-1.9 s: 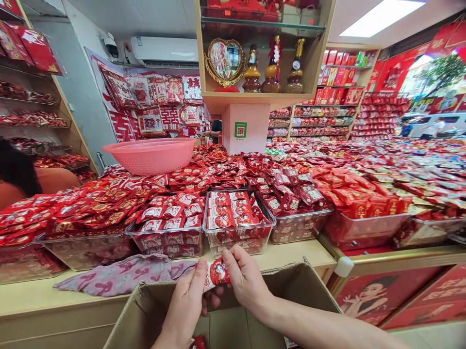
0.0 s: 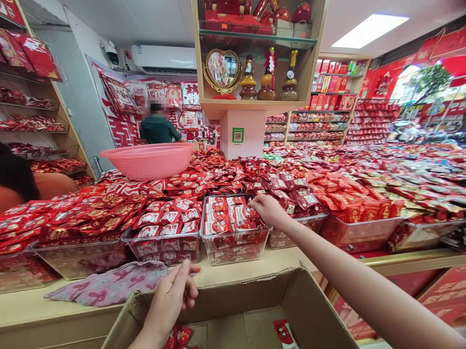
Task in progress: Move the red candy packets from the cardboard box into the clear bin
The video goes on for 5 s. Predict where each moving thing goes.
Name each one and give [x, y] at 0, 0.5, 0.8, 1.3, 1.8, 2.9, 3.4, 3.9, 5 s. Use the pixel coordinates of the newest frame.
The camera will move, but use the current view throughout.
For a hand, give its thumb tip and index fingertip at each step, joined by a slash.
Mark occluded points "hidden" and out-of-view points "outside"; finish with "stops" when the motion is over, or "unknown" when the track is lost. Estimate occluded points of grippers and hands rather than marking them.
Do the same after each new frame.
red and white candy packet: [250, 208] [245, 220] stops
red and white candy packet: hidden hidden hidden hidden hidden [227, 290] [232, 271] [266, 213] [259, 217]
left hand: [192, 261]/[200, 270] [198, 264]/[202, 274] [198, 265]/[201, 274] [198, 268]/[203, 275] [209, 280]/[214, 287] [228, 286]/[233, 287] [204, 268]/[209, 269] [194, 265]/[196, 270] [196, 270]/[199, 275]
right hand: [250, 202]/[252, 209] [247, 215]/[244, 218] [249, 212]/[246, 214] unknown

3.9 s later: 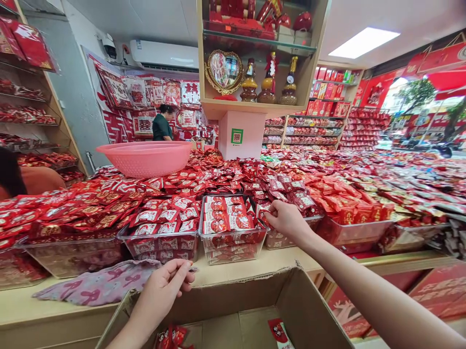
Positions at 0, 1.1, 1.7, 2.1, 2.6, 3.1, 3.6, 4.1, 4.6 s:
red and white candy packet: [265, 213] [258, 217] stops
left hand: [193, 264]/[194, 268] [195, 268]/[197, 273] [195, 269]/[197, 272] [196, 268]/[197, 271] [197, 270]/[199, 272] [194, 270]/[198, 273] [205, 267]/[213, 268] [211, 275]/[216, 260] [202, 270]/[202, 255]
right hand: [268, 212]/[271, 216] [263, 213]/[265, 215] [263, 219]/[266, 220] [237, 309]/[235, 312] unknown

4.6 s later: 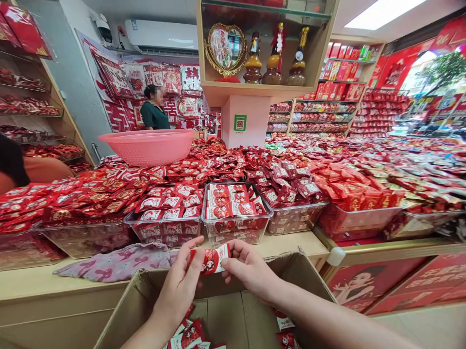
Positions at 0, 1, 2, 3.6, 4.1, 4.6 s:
red and white candy packet: [211, 260] [209, 257] [242, 186] [242, 199] stops
left hand: [204, 253]/[204, 240] [207, 252]/[208, 249] [188, 244]/[187, 238] [192, 258]/[198, 256] stops
right hand: [219, 259]/[222, 257] [223, 248]/[219, 260] [250, 183]/[248, 182] unknown

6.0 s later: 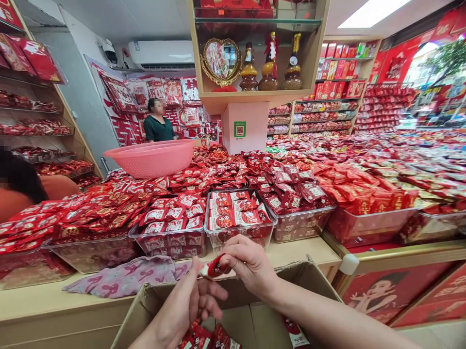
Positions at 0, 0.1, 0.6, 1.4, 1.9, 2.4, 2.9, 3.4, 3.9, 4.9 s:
red and white candy packet: [214, 269] [212, 266] [212, 276] [206, 279] [241, 190] [242, 198] stops
left hand: [206, 260]/[223, 273] [203, 258]/[213, 259] [210, 264]/[211, 261] [194, 264]/[200, 268] [183, 253]/[185, 252] [188, 256]/[190, 258] [188, 257]/[190, 258] [190, 260]/[192, 259] [191, 261]/[192, 259] [207, 266]/[212, 265]
right hand: [223, 262]/[218, 265] [221, 268]/[215, 260] [218, 259]/[221, 269] [216, 263]/[220, 278] [247, 181]/[248, 175] [242, 194]/[245, 194] [238, 199]/[239, 201] unknown

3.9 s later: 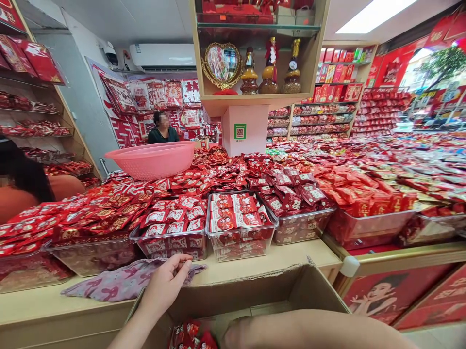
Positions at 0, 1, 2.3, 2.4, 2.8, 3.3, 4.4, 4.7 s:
red and white candy packet: hidden [217, 282] [216, 284] [215, 284] [216, 282] [209, 282] [236, 206] [239, 196]
left hand: [192, 262]/[193, 261] [210, 267]/[214, 266] [222, 275]/[218, 266] [221, 274]/[216, 265] [218, 271]/[213, 259] [200, 263]/[203, 253] [187, 255]/[189, 253] [189, 256]/[190, 253]

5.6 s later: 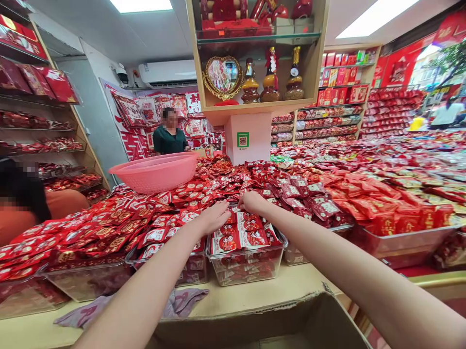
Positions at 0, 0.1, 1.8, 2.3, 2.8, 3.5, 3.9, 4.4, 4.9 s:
red and white candy packet: hidden hidden hidden hidden hidden [243, 324] [236, 330] [229, 320] [232, 233]
left hand: [231, 213]/[232, 204] [230, 217]/[229, 208] outside outside outside [240, 316]/[237, 298] [242, 321]/[248, 312] [221, 298]/[231, 295] [207, 286]/[212, 289]
right hand: [240, 207]/[241, 205] [243, 207]/[242, 206] outside unknown

